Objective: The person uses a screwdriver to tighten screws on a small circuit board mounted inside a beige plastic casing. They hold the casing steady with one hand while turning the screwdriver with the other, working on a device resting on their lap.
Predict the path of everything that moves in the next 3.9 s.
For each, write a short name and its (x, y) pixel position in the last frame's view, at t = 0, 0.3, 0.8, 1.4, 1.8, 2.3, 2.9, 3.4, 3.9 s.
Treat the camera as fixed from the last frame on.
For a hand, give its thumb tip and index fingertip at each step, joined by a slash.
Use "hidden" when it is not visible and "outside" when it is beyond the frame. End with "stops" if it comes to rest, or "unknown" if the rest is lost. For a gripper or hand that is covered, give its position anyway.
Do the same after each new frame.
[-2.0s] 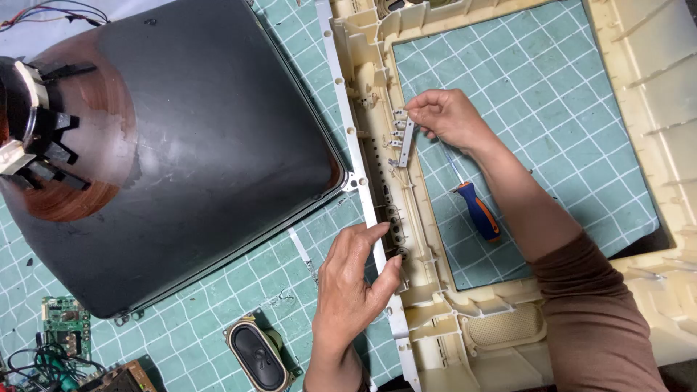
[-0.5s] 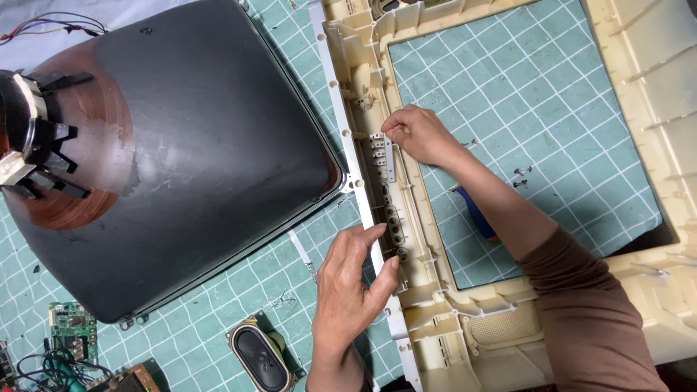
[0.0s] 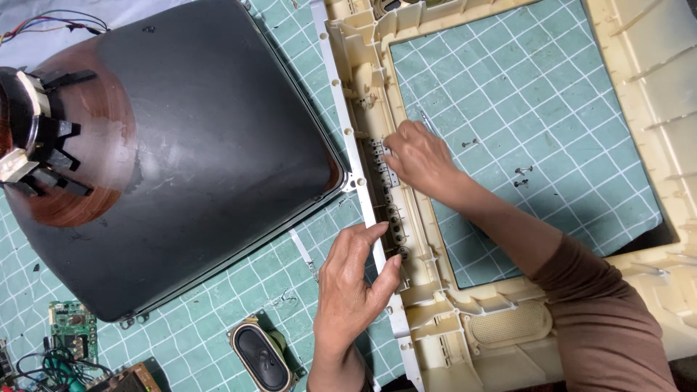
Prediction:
right hand: (383, 155)/(391, 145) (389, 157)/(394, 154) (383, 160)/(393, 147) (380, 149)/(390, 140) (380, 139)/(390, 142) (378, 136)/(387, 141) (379, 145)/(387, 136) (384, 155)/(390, 139) (391, 172)/(392, 152)

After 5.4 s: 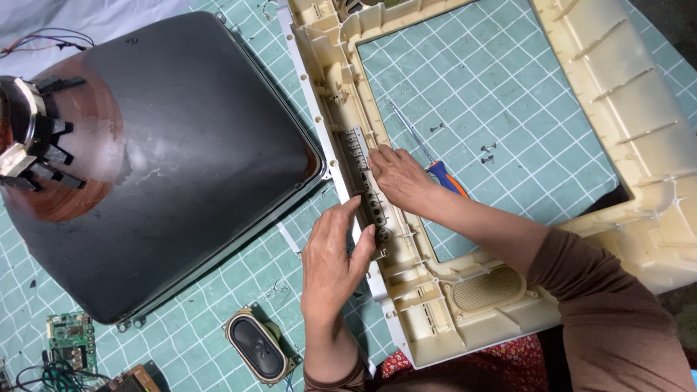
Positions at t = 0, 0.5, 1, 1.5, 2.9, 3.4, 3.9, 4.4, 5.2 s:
right hand: (380, 174)/(371, 164) (369, 157)/(370, 151) (363, 162)/(358, 144) (360, 148)/(353, 130) (370, 169)/(354, 132) (370, 171)/(354, 130) (369, 169)/(351, 129) (365, 167)/(352, 130) (361, 146)/(363, 133)

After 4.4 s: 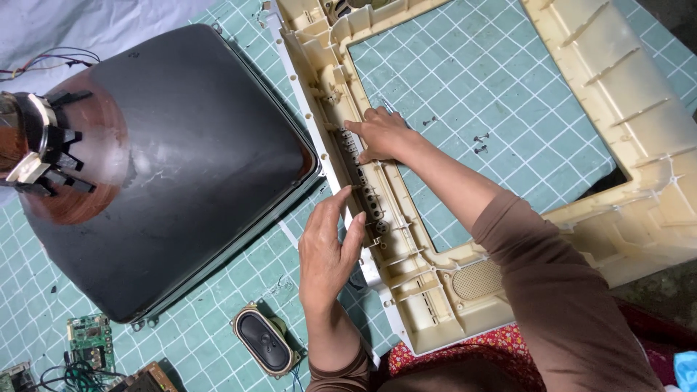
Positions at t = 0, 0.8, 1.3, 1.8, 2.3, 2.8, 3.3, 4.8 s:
right hand: (361, 161)/(346, 126) (357, 141)/(359, 129) (356, 146)/(355, 134) (361, 151)/(353, 130) (359, 150)/(358, 140) (358, 148)/(360, 146) (357, 149)/(359, 149) (351, 141)/(344, 137)

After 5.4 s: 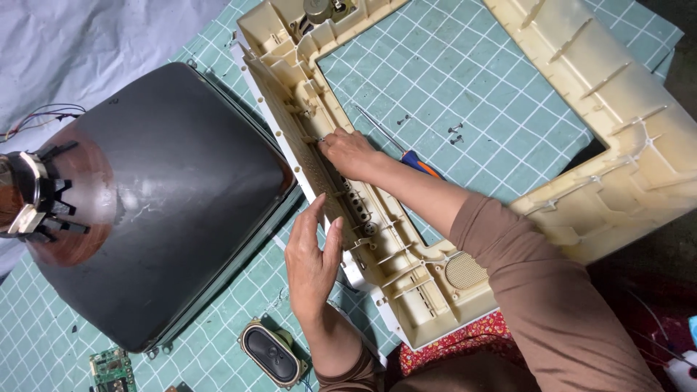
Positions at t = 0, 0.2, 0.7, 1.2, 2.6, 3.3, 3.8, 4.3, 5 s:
right hand: (330, 151)/(323, 149) (327, 146)/(315, 138) (358, 155)/(326, 149) (339, 161)/(332, 165) (344, 162)/(335, 167) (332, 162)/(335, 166) (338, 159)/(335, 164) (338, 161)/(336, 163) (345, 171)/(335, 160)

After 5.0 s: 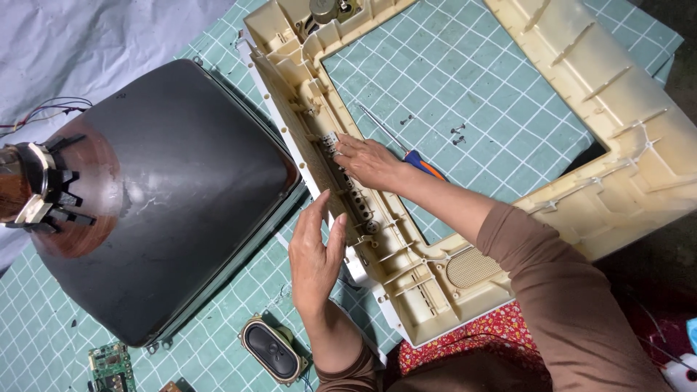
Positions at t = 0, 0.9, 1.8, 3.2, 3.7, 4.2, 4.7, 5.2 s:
blue and orange screwdriver: (411, 156) (411, 156) (411, 156) (411, 156) (409, 156) (407, 152) (510, 126) (526, 145)
left hand: (343, 213)/(327, 190) (340, 217)/(326, 193) (339, 218)/(326, 194) (336, 217)/(323, 193) (337, 216)/(322, 192) (336, 216)/(323, 194) (336, 215)/(316, 195) (395, 110)/(397, 117)
right hand: (348, 172)/(338, 160) (352, 154)/(341, 151) (355, 159)/(341, 149) (345, 166)/(340, 154) (418, 175)/(429, 162) (418, 171)/(433, 164) (528, 147)/(533, 137) (552, 167)/(555, 150)

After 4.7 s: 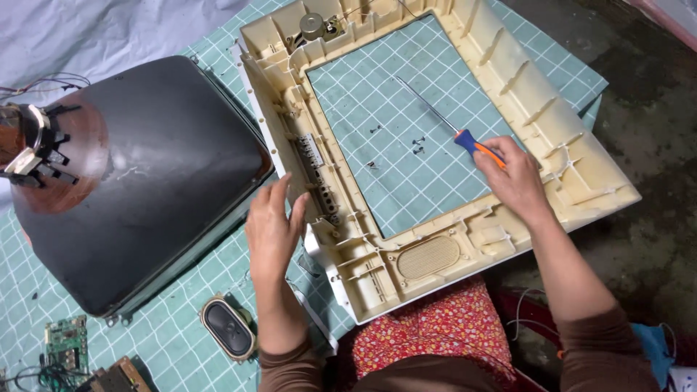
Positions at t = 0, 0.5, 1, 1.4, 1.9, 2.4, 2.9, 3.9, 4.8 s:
blue and orange screwdriver: (463, 137) (483, 153) (481, 158) (473, 164) (474, 161) (485, 184) (466, 239) (457, 238) (451, 219)
small dark screw: (372, 131) hidden hidden hidden hidden hidden (355, 191) (347, 195) (341, 189)
left hand: (307, 196)/(291, 177) (372, 119)/(373, 126) (367, 126)/(366, 129) (368, 124)/(367, 126) (365, 124)/(365, 125) (376, 159)/(377, 154) (334, 194)/(339, 189) (333, 195)/(339, 192) (326, 190)/(333, 186)
right hand: (475, 155)/(481, 148) (492, 172)/(496, 158) (489, 175)/(493, 164) (486, 177)/(491, 166) (490, 173)/(493, 163) (509, 200)/(510, 181) (507, 252)/(505, 231) (500, 247)/(495, 229) (516, 232)/(513, 210)

